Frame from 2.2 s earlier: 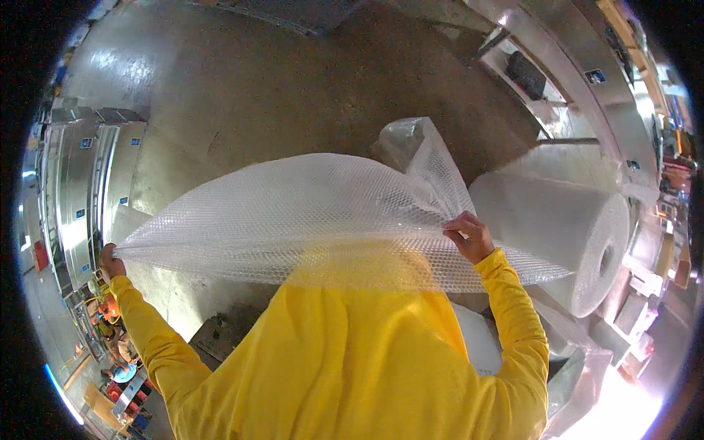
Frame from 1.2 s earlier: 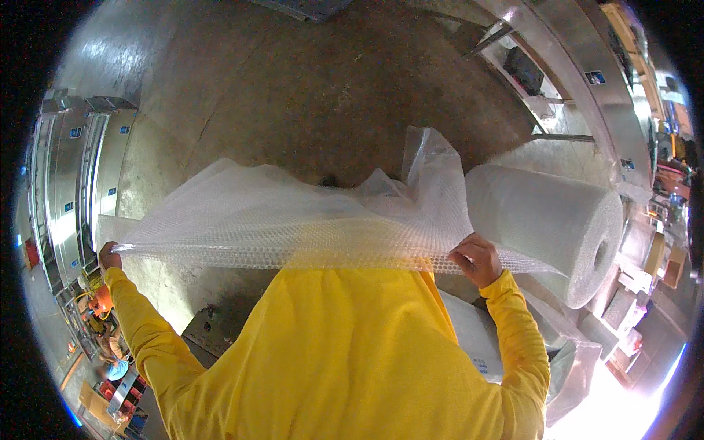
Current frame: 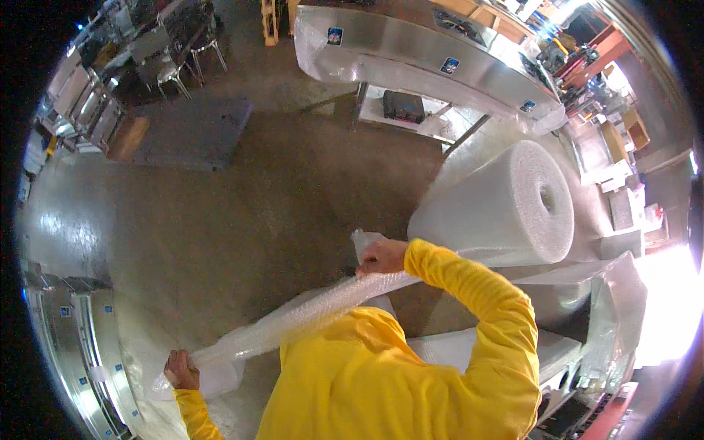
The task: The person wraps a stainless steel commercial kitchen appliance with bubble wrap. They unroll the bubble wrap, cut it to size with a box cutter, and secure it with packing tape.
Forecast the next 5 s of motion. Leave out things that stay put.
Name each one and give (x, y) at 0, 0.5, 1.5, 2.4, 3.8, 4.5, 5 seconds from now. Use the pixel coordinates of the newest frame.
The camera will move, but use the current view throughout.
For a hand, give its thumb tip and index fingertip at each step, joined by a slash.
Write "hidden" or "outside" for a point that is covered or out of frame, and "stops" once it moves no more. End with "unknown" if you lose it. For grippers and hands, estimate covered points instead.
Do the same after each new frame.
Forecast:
large bubble wrap roll: (497, 211) (497, 211) (497, 211) (497, 211) (498, 207) (489, 205) (471, 171)
bubble wrap sheet: (280, 324) (309, 302) (285, 311) (313, 316) (346, 196) (367, 137) (357, 101)
left hand: (187, 362)/(185, 355) (173, 378)/(171, 377) (115, 386)/(109, 379) (121, 362)/(118, 357) (114, 132)/(114, 126) (215, 26)/(217, 24) (166, 40)/(168, 38)
right hand: (359, 273)/(367, 267) (374, 220)/(373, 215) (392, 202)/(395, 194) (470, 275)/(462, 271) (460, 198)/(460, 198) (448, 171)/(450, 170) (471, 214)/(475, 203)

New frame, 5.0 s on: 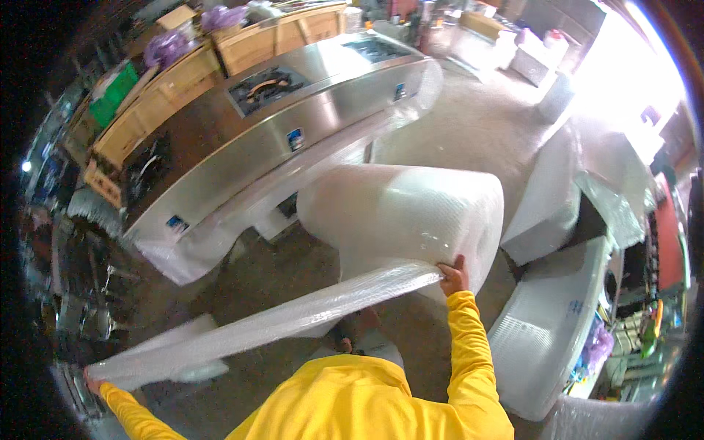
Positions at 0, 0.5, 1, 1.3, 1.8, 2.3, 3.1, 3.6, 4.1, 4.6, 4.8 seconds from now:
large bubble wrap roll: (405, 214) (418, 247) stops
bubble wrap sheet: (264, 324) (310, 358) (295, 396) (277, 418) (299, 403) (323, 378) stops
small cutter knife: hidden hidden hidden hidden hidden hidden hidden hidden hidden (445, 413) (409, 406)
left hand: (89, 362)/(87, 355) outside outside unknown
right hand: (442, 277)/(438, 264) (448, 297)/(449, 287) (404, 379)/(399, 374) (392, 380)/(388, 374) (399, 380)/(400, 377) (407, 422)/(407, 414) outside outside outside (443, 418)/(443, 416) (411, 407)/(409, 404)

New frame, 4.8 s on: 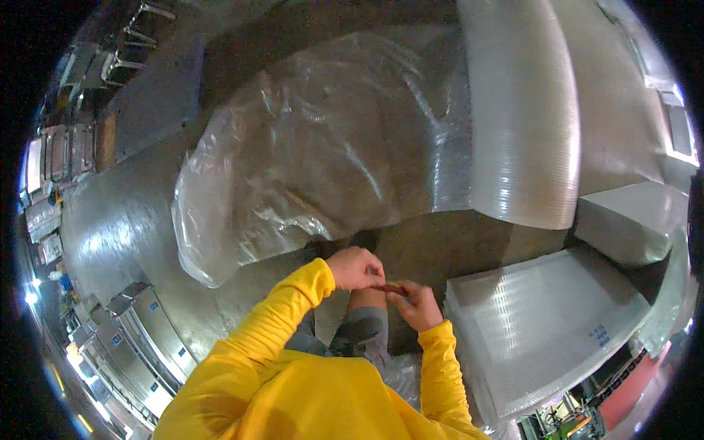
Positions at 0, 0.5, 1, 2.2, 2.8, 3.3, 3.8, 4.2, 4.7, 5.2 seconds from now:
bubble wrap sheet: (297, 159) (297, 159) (297, 159) (297, 159) (297, 159) (297, 159) (297, 159) (298, 84) (280, 171) (291, 168)
small cutter knife: (392, 288) (378, 198) (406, 167) (364, 39) (374, 65) (404, 194) (425, 219) (382, 52) (395, 48) (415, 177)
left hand: (381, 281)/(378, 278) (369, 191)/(367, 193) (351, 118)/(356, 115) (354, 46)/(351, 36) (355, 41)/(352, 31) (355, 38)/(350, 29) (351, 36)/(348, 26) (354, 40)/(350, 30) (265, 112)/(256, 105) (259, 118)/(252, 115)
right hand: (393, 294)/(393, 284) (376, 209)/(379, 196) (404, 177)/(406, 174) (362, 38)/(368, 45) (374, 68)/(379, 68) (403, 196)/(408, 197) (420, 220)/(427, 222) (376, 53)/(385, 53) (388, 49)/(397, 41) (410, 173)/(422, 174)

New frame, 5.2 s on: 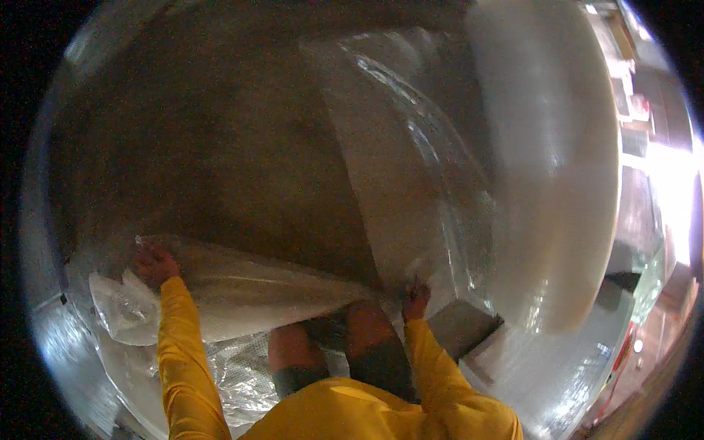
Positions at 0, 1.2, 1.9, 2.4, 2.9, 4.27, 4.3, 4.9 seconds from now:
large bubble wrap roll: (547, 165) (547, 165) (534, 156) (512, 227) (508, 211) outside stops
bubble wrap sheet: (231, 302) (219, 316) (207, 353) outside outside hidden hidden hidden
small cutter knife: (416, 286) (488, 303) (517, 274) (492, 340) hidden hidden hidden hidden
left hand: (157, 248)/(145, 244) (256, 305)/(250, 298) (287, 306)/(280, 296) (483, 377)/(490, 350) (472, 392)/(471, 368) unknown
right hand: (409, 284)/(421, 277) (489, 299)/(484, 302) (505, 275)/(522, 267) (497, 340)/(490, 329) (485, 325)/(471, 307) unknown

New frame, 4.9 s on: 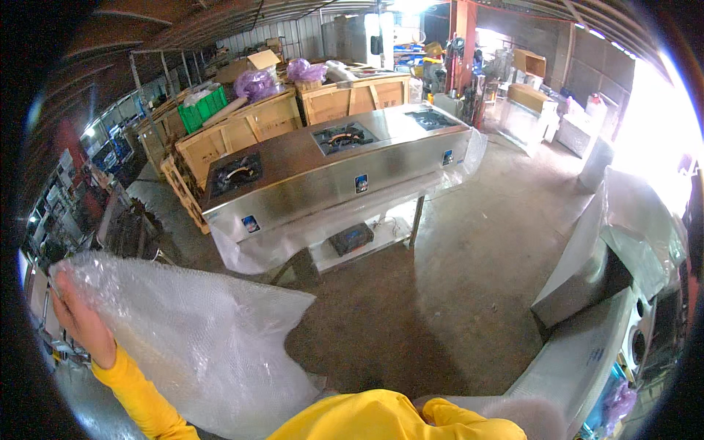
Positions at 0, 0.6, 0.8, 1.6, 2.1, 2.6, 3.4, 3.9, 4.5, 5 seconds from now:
bubble wrap sheet: (204, 341) (257, 234) (284, 210) (323, 209) (349, 194) (368, 193) (454, 185) (480, 203) (412, 215) (429, 203)
left hand: (60, 282)/(56, 270) (222, 151)/(229, 148) (266, 133)/(270, 133) (294, 125)/(294, 125) (331, 115)/(332, 122) (367, 134)/(364, 137) (356, 243)/(371, 233) (372, 295)/(370, 293) (326, 267)/(321, 276) (310, 310)/(301, 315)
right hand: (415, 415)/(418, 412) (415, 360)/(415, 364) (409, 365)/(409, 369) (423, 330)/(426, 335) (429, 333)/(431, 335) (425, 273)/(428, 273) (489, 141)/(501, 132) (606, 100)/(614, 90) (621, 114)/(627, 114) (555, 135)/(557, 130)

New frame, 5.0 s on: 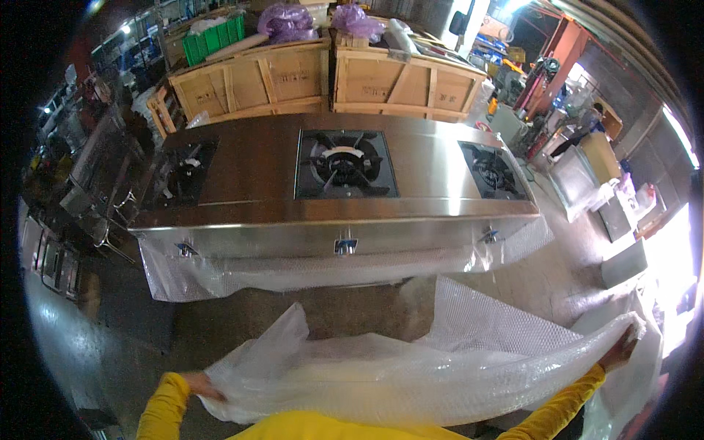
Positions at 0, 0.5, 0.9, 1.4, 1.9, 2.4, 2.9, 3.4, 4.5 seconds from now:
bubble wrap sheet: (412, 368) (416, 99) (416, 100) (448, 134) (448, 134) (421, 161) (414, 137) (429, 146) (442, 154)
left hand: (223, 401)/(219, 386) (128, 45)/(109, 35) (257, 27)/(243, 17) (417, 113)/(420, 94) (516, 172)/(506, 157) (494, 186)/(483, 176) (482, 161)/(478, 156) (495, 198)/(503, 193) (537, 215)/(530, 210)
right hand: (627, 328)/(634, 322) (615, 177)/(619, 175) (573, 96)/(586, 104) (536, 169)/(544, 161) (563, 266)/(563, 265) (551, 208)/(551, 204) (517, 154)/(513, 135) (479, 79)/(478, 69) (479, 118)/(474, 116)

